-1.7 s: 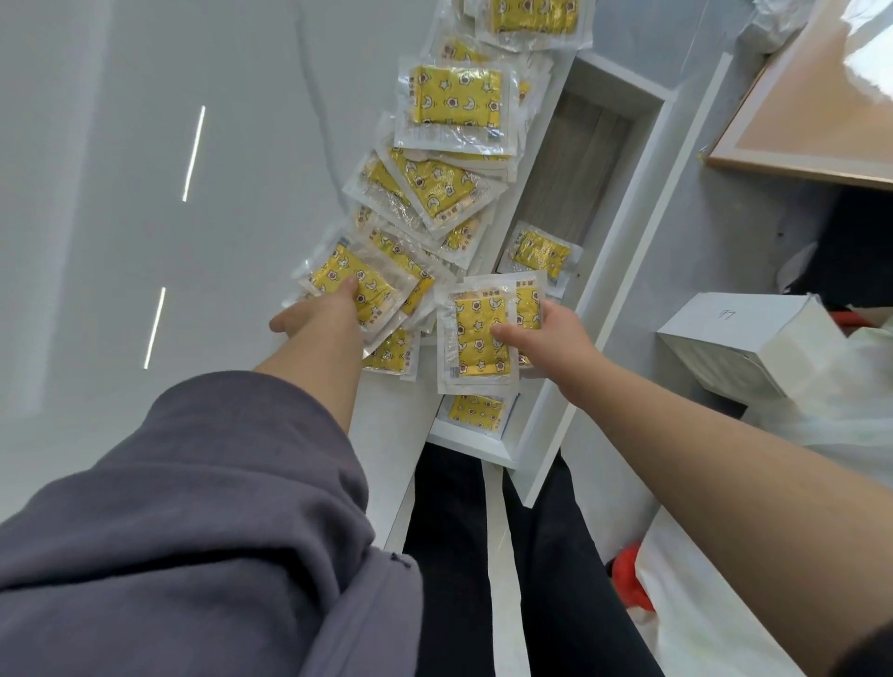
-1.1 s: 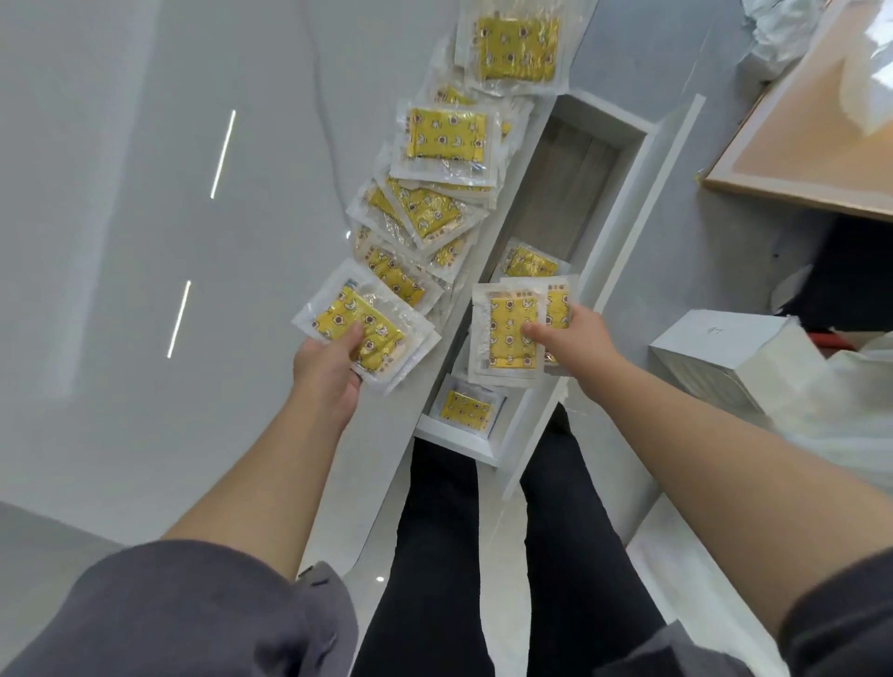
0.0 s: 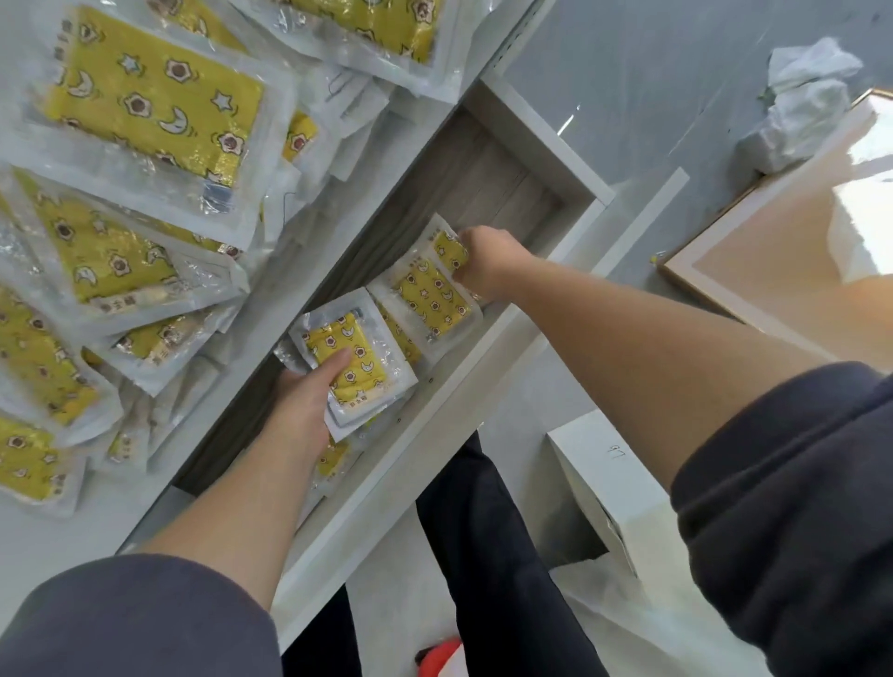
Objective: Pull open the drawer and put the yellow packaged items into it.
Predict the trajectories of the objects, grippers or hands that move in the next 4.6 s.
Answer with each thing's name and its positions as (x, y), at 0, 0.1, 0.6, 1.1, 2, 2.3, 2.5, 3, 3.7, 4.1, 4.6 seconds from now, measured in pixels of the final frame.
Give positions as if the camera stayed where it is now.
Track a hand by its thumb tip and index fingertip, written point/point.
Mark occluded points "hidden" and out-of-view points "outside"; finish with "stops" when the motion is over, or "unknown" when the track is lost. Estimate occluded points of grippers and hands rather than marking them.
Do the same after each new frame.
bunch of yellow packets: (435, 286) (433, 278) (455, 233) (477, 216) (501, 182) (501, 182) hidden hidden hidden hidden hidden
bunch of yellow packets: (347, 359) (350, 350) (390, 326) (420, 295) (428, 291) (419, 292) (427, 287) (428, 287) (411, 297) stops
yellow patterned packet: hidden hidden hidden hidden (433, 285) (460, 237) (483, 208) (483, 198) (485, 211) stops
bunch of yellow packets: hidden hidden hidden hidden hidden hidden hidden (42, 353) (42, 353) (35, 359) outside
left hand: (357, 351)/(348, 344) (363, 330)/(343, 332) (381, 320)/(385, 312) (406, 272)/(389, 286) (403, 303)/(406, 288) (388, 310)/(382, 275) (391, 310)/(382, 278) (410, 323)/(413, 291) outside (10, 396)/(5, 421) outside
right hand: (461, 272)/(453, 257) (473, 259)/(462, 247) (458, 247)/(466, 227) (518, 194)/(499, 178) (445, 264)/(446, 258) (487, 224)/(476, 208) (532, 202)/(512, 176) (510, 256)/(475, 188) (117, 425)/(126, 397) (49, 405)/(107, 339) (17, 455)/(36, 465)

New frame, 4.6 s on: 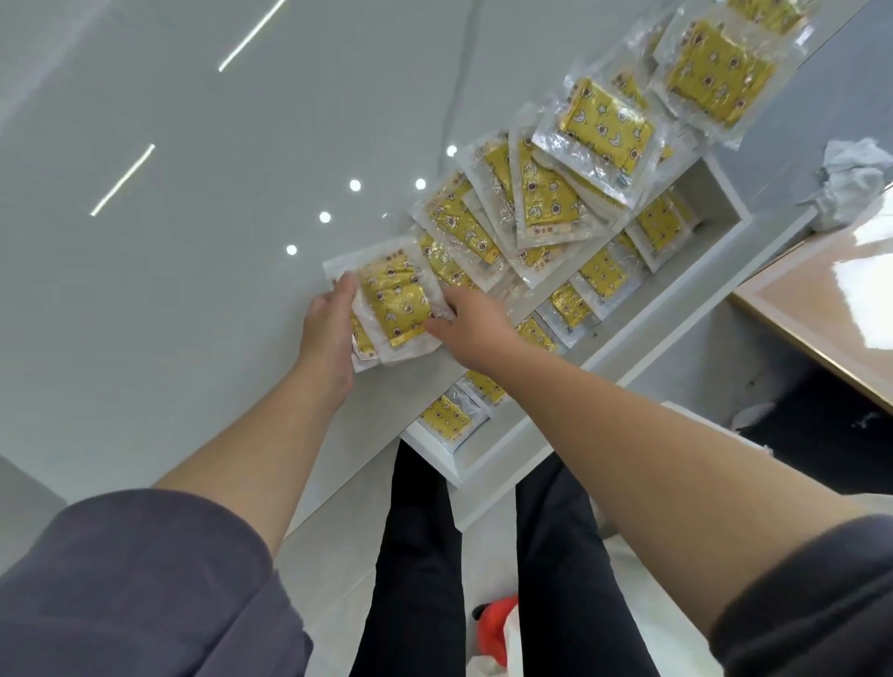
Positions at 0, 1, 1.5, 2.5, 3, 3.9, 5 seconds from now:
bunch of yellow packets: (392, 297) (553, 308) (601, 295) (636, 319) (698, 241) (601, 286) (585, 285)
bunch of yellow packets: (463, 223) (465, 221) (499, 181) (574, 379) (598, 285) (562, 323) (510, 353)
left hand: (363, 272)/(364, 288) (451, 224)/(450, 223) (532, 183)/(499, 194) (543, 376)/(540, 355) (589, 303)/(571, 287) (556, 304)/(538, 313) (488, 380)/(465, 379)
right hand: (428, 317)/(443, 324) (547, 305)/(546, 298) (601, 290)/(599, 280) (632, 320)/(641, 321) (699, 235)/(697, 228) (604, 284)/(616, 256) (624, 273)/(616, 265)

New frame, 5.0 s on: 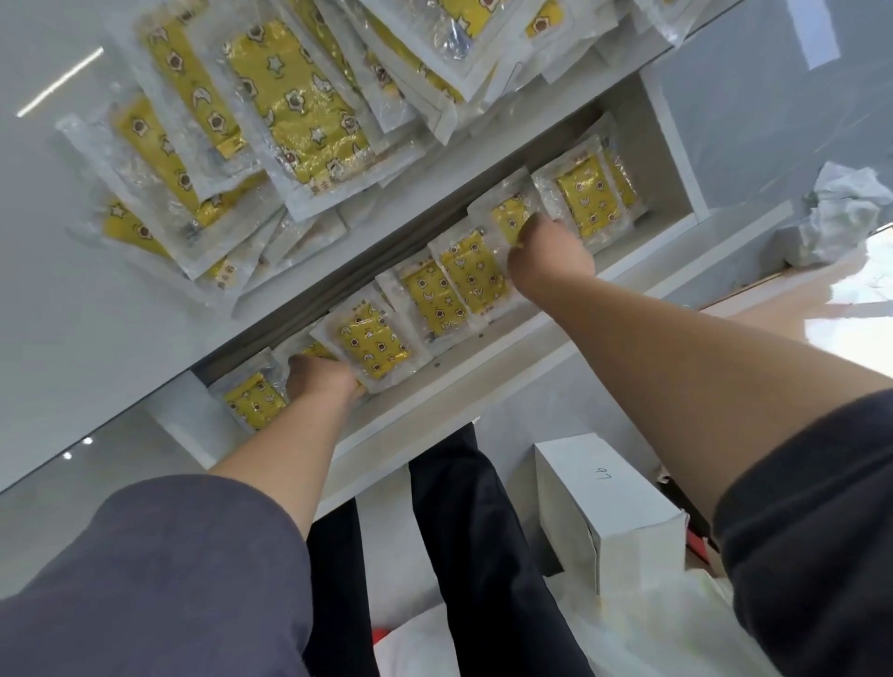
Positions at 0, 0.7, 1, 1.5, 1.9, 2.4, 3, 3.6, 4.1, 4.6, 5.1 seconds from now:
bunch of yellow packets: (368, 341) (313, 345) hidden hidden hidden hidden hidden hidden hidden hidden hidden
bunch of yellow packets: (179, 119) (179, 119) (179, 119) (184, 79) (78, 137) (162, 242) (273, 277) (326, 309) (355, 330) (314, 360) (345, 370)
bunch of yellow packets: hidden hidden hidden (199, 240) (201, 232) (204, 223) (207, 213) (240, 244) (178, 257) (63, 290) (114, 214)
left hand: (332, 372)/(309, 367) (173, 266)/(179, 271) (155, 190)/(159, 207) (216, 90)/(182, 135) (80, 182)/(70, 160) (133, 286)/(153, 258) (201, 193)/(126, 142) (219, 169)/(156, 100) (108, 180)/(79, 201) outside outside
right hand: (528, 256)/(523, 245) (331, 265)/(312, 253) (281, 299)/(261, 286) (293, 283)/(272, 272) (250, 247)/(252, 262) (160, 268)/(193, 254) (272, 301)/(302, 278) (331, 325)/(350, 303) (358, 340)/(374, 316) (329, 371)/(353, 380) (361, 377)/(389, 385)

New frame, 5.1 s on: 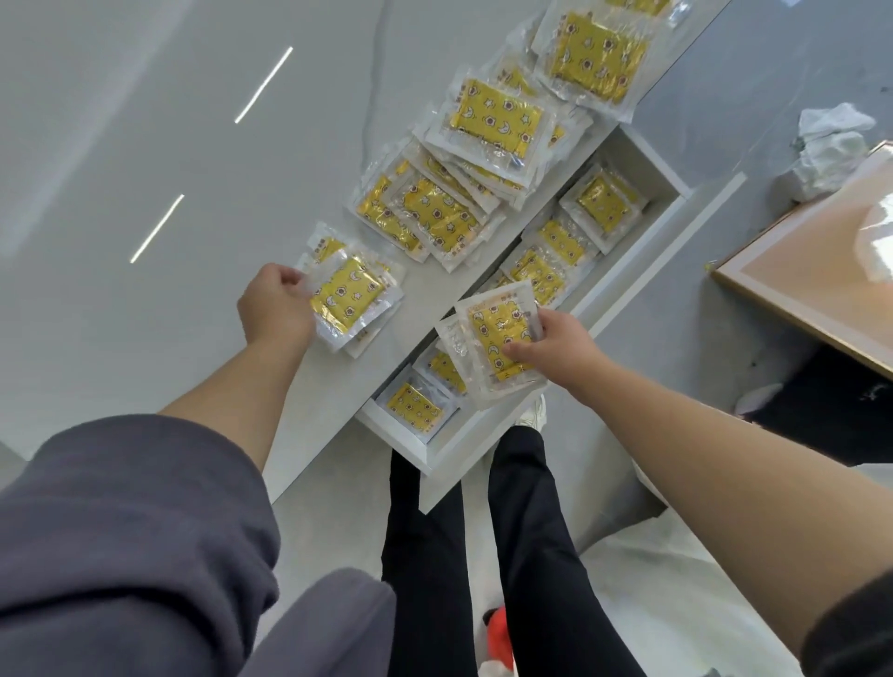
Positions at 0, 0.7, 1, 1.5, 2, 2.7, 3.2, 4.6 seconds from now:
bunch of yellow packets: (497, 338) (498, 321) (513, 323) (566, 278) (528, 303) (452, 366) (484, 333) (467, 309)
bunch of yellow packets: (349, 293) (359, 277) (379, 289) (481, 356) (435, 387) (427, 403) (445, 378) (403, 360)
yellow patterned packet: hidden hidden (322, 290) (322, 290) (322, 290) (322, 290) (322, 290) (372, 306)
left hand: (297, 287)/(299, 278) (360, 261)/(339, 298) (375, 278)/(361, 281) (473, 351)/(475, 350) (428, 383)/(409, 370) (411, 383)/(403, 361) (424, 381)/(421, 366) (336, 273)/(330, 278)
right hand: (502, 343)/(521, 341) (498, 324)/(521, 315) (518, 327)/(537, 316) (574, 282)/(585, 265) (531, 308)/(545, 274) (455, 369)/(463, 342) (502, 317)/(512, 332) (358, 284)/(370, 267)

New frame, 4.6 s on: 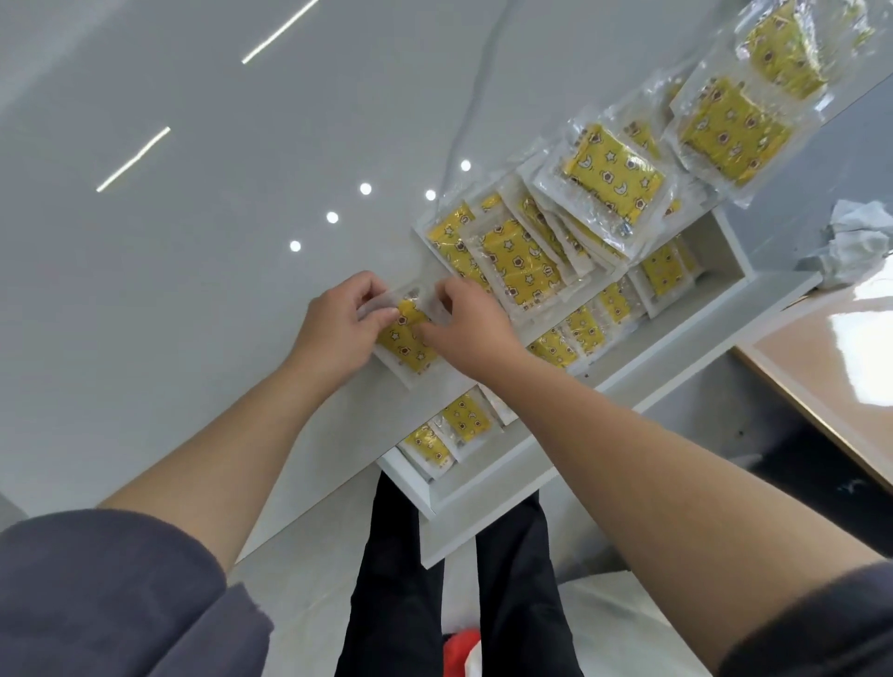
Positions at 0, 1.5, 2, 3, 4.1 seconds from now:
yellow patterned packet: (409, 335) (627, 244) (565, 256) (581, 404) (491, 424)
bunch of yellow packets: (611, 173) (556, 189) (500, 276) (472, 449) (426, 432)
left hand: (392, 308)/(385, 312) (517, 192)/(501, 192) (492, 206)/(490, 210) (466, 431)/(463, 428) (436, 460)/(389, 443)
right hand: (415, 323)/(429, 304) (635, 251)/(628, 235) (564, 256)/(569, 265) (578, 411)/(588, 399) (491, 427)/(507, 391)

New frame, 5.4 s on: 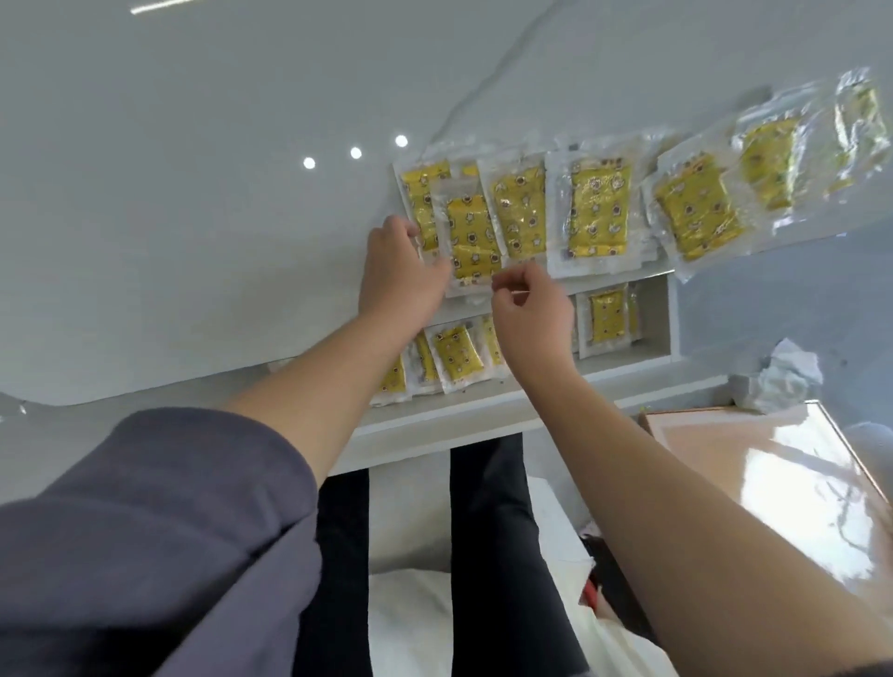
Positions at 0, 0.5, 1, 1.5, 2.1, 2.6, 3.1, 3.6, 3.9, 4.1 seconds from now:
bunch of yellow packets: (520, 209) (518, 205) (486, 230) (465, 245) (437, 265) (533, 200) (568, 226) (553, 279) (529, 371) (544, 352)
bunch of yellow packets: (472, 236) (472, 236) (422, 260) (388, 270) (392, 306) (403, 271) (468, 234) (417, 301) (408, 405) (432, 380)
left hand: (443, 254)/(416, 225) (463, 207)/(430, 215) (385, 240)/(370, 229) (347, 249)/(341, 223) (405, 283)/(405, 239) (401, 272)/(384, 252) (457, 215)/(451, 211) (389, 289)/(380, 278) (386, 390)/(383, 379) (408, 365)/(403, 359)
right hand: (511, 291)/(494, 278) (534, 242)/(519, 221) (504, 269)/(498, 241) (378, 264)/(402, 247) (438, 269)/(439, 259) (535, 200)/(557, 195) (572, 220)/(587, 210) (559, 277)/(569, 267) (531, 377)/(534, 363) (545, 354)/(553, 337)

